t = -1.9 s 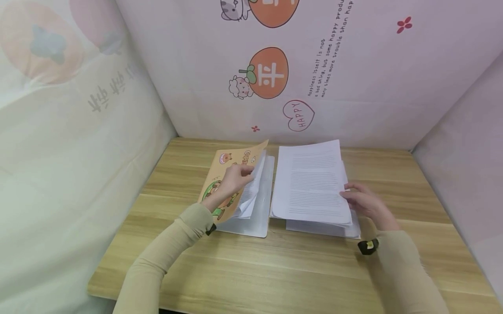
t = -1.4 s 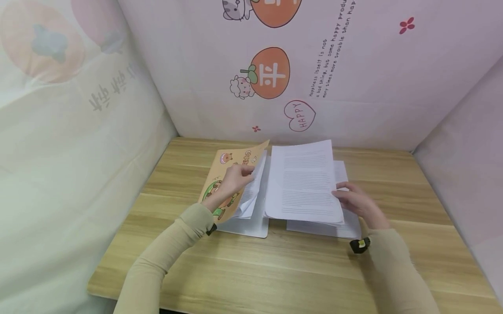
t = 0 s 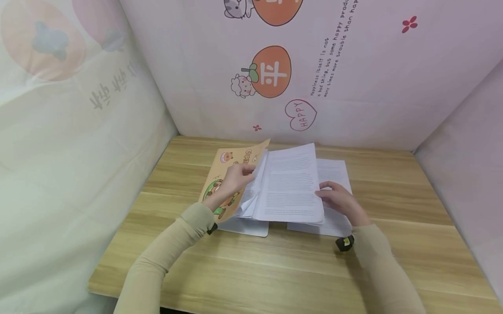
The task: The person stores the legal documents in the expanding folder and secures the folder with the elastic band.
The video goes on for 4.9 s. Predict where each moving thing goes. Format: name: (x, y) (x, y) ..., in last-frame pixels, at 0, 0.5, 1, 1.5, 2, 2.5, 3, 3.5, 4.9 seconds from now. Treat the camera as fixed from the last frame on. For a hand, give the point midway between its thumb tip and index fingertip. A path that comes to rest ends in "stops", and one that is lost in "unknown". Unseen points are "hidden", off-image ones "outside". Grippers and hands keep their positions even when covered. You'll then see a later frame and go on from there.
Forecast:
stack of white printed documents: (288, 185) (289, 186) (284, 186) (279, 189) (277, 187) (273, 186) (268, 186) (267, 188) (261, 187)
right hand: (320, 191) (321, 193) (316, 192) (311, 191) (309, 191) (301, 189) (294, 188) (291, 190) (275, 189)

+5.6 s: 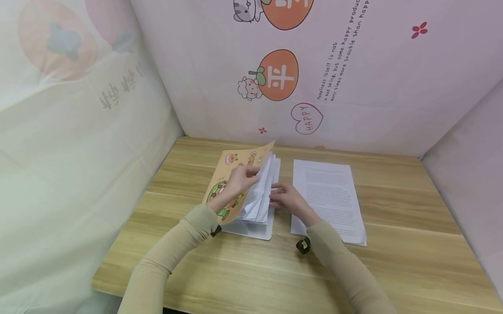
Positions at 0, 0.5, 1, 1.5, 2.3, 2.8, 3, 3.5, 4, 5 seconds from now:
right hand: (275, 191) (273, 191) (272, 192) (283, 191) (321, 192) (356, 195) (360, 203) (356, 209) stops

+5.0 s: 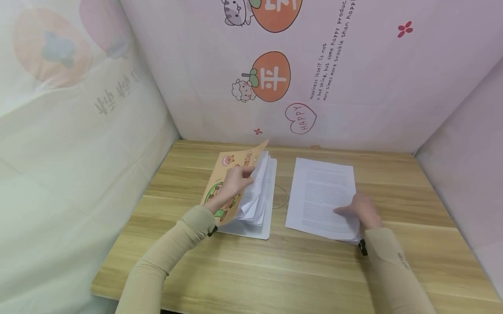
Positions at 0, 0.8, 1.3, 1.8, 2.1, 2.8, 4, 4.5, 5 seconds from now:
stack of white printed documents: (323, 198) (326, 201) (321, 198) (326, 196) (331, 191) (316, 186) (300, 188) (298, 192) (295, 194)
right hand: (351, 209) (354, 210) (358, 200) (364, 199) (368, 195) (350, 194) (334, 196) (332, 200) (327, 201)

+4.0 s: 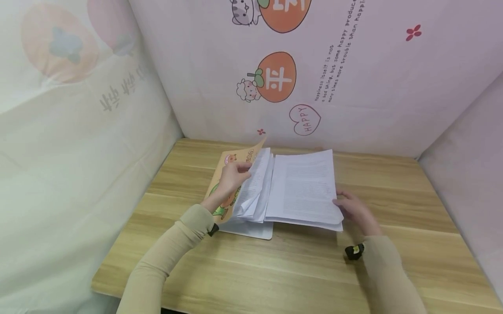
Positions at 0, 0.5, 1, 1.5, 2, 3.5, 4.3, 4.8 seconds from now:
stack of white printed documents: (303, 189) (301, 194) (298, 195) (290, 193) (290, 192) (286, 193) stops
right hand: (337, 199) (335, 202) (330, 203) (322, 200) (322, 199) (319, 200) stops

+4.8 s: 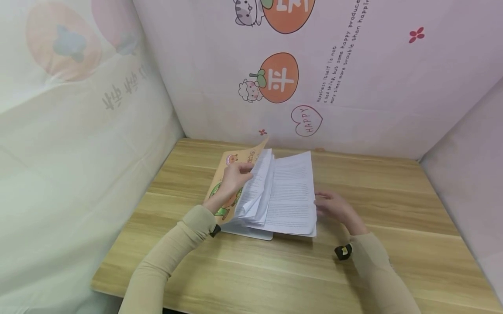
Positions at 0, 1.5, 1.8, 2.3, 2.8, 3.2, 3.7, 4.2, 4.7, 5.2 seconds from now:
stack of white printed documents: (284, 194) (277, 190) (276, 190) (276, 193) (277, 195) (277, 197) (275, 196) (273, 196) (271, 196) (269, 196)
right hand: (317, 199) (301, 192) (298, 193) (297, 195) (297, 197) (297, 198) (293, 197) (291, 195) (287, 195) (283, 194)

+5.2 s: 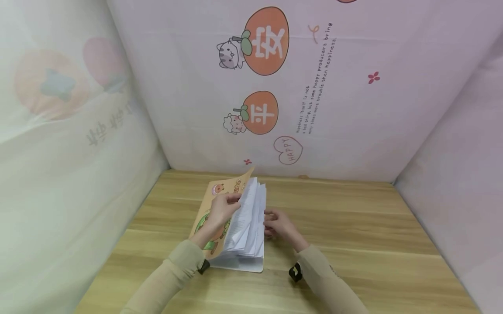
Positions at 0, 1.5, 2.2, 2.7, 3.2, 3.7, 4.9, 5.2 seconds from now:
left hand: (245, 200) (247, 200) (252, 204) (260, 213) (263, 223) (262, 227) (232, 215) (233, 218)
right hand: (268, 218) (266, 218) (274, 220) (290, 220) (291, 222) (286, 220) stops

